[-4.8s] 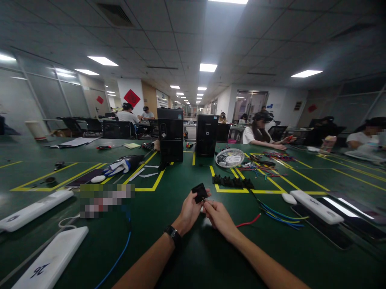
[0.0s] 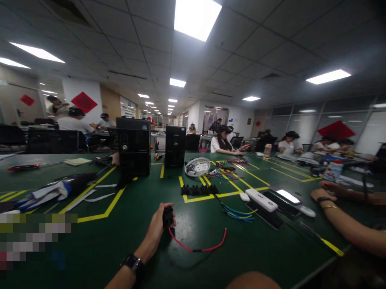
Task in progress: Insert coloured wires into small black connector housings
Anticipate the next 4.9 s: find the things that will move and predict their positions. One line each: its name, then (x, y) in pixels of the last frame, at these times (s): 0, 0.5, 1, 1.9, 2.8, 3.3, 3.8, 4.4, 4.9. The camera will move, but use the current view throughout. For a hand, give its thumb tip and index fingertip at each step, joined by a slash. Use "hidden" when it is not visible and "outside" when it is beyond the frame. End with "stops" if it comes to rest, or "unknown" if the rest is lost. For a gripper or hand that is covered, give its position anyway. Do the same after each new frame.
black connector housing: (168, 217) (168, 216) (161, 217) (149, 219) (150, 215) (145, 210) stops
red wire: (198, 250) (199, 251) (194, 249) (191, 243) (190, 245) (185, 234) (185, 240) (188, 244) (184, 250)

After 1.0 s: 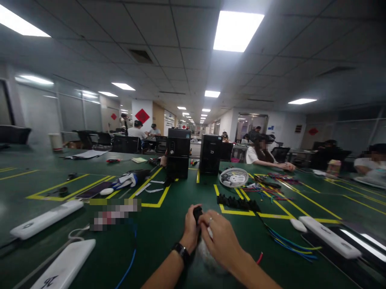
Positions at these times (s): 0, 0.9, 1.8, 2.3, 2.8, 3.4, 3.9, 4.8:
black connector housing: (205, 222) (197, 220) (196, 216) (193, 211) (193, 211) (196, 211) (196, 212) hidden
red wire: (259, 260) (241, 257) (242, 258) (235, 246) (235, 252) (240, 256) (238, 261) (243, 262)
right hand: (198, 233)/(196, 232) (202, 234)/(201, 237) (203, 225)/(202, 237) (200, 225)/(199, 235) (201, 228)/(197, 236) (202, 226)/(200, 239) stops

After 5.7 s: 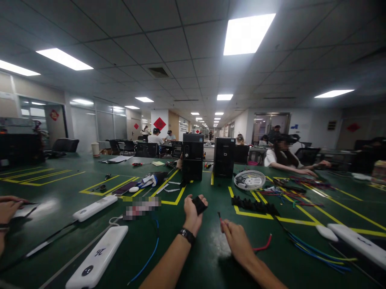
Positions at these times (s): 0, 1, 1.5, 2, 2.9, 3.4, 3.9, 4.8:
black connector housing: (199, 205) (208, 220) (197, 197) (191, 196) stops
red wire: (256, 250) (196, 218) (196, 218) (196, 218) (196, 218) (249, 238) (243, 234) (243, 234)
black connector housing: (236, 201) (236, 201) (236, 201) (227, 203) (212, 204) (205, 207) (205, 209) (209, 210)
left hand: (194, 197)/(191, 196) (201, 204)/(206, 206) (199, 202)/(201, 197) (202, 201)/(206, 199) (203, 200)/(206, 199) (202, 201)/(203, 194) (201, 198)/(205, 200) (204, 201)/(207, 200)
right hand: (222, 219)/(222, 232) (209, 229)/(206, 210) (197, 199)/(196, 195) unknown

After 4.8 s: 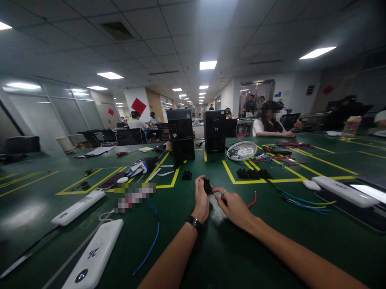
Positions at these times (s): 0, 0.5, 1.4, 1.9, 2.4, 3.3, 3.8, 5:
red wire: (248, 206) (252, 206) (176, 217) stops
black connector housing: (207, 185) (192, 178) (216, 191) (226, 194) (220, 190) hidden hidden (206, 178)
black connector housing: (242, 173) (242, 173) (242, 173) (242, 173) (242, 173) (242, 173) (242, 173) (232, 186)
yellow-green wire: hidden hidden (328, 203) (330, 198) (267, 203) (279, 199) (281, 200) (287, 199)
left hand: (201, 180)/(204, 178) (189, 174)/(191, 172) (216, 182)/(219, 184) (224, 185)/(226, 186) (214, 182)/(216, 181) (216, 172)/(213, 171) (215, 168)/(217, 165) (246, 187)/(230, 178)
right hand: (217, 197)/(212, 191) (215, 192)/(211, 189) (278, 186)/(279, 188) (295, 171)/(291, 170) (236, 196)/(230, 191) (248, 195)/(245, 193) (251, 194)/(249, 193) (254, 185)/(249, 182)

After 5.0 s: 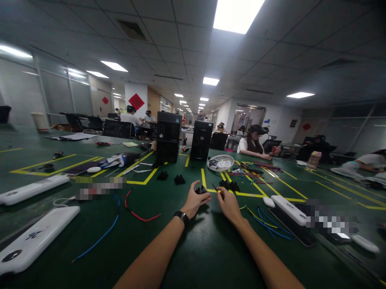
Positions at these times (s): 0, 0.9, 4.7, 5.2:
yellow-green wire: (242, 208) (233, 206) hidden hidden
left hand: (210, 192)/(199, 182) (198, 182)/(196, 183) unknown
right hand: (218, 192)/(216, 189) (209, 199)/(204, 191) (202, 197)/(201, 187) (202, 191)/(199, 184)

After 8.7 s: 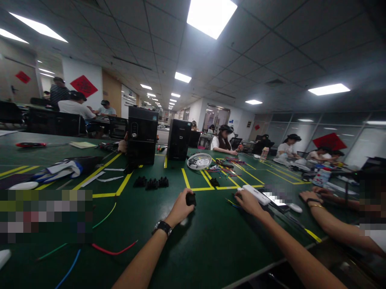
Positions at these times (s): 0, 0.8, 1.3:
black connector housing: (191, 198) (186, 192) (177, 191)
yellow-green wire: (233, 204) (221, 172) (185, 195)
left hand: (192, 206)/(193, 195) (192, 197)/(182, 186) (172, 185)/(173, 185)
right hand: (236, 197)/(235, 197) (222, 176)/(219, 174) (188, 198)/(185, 195)

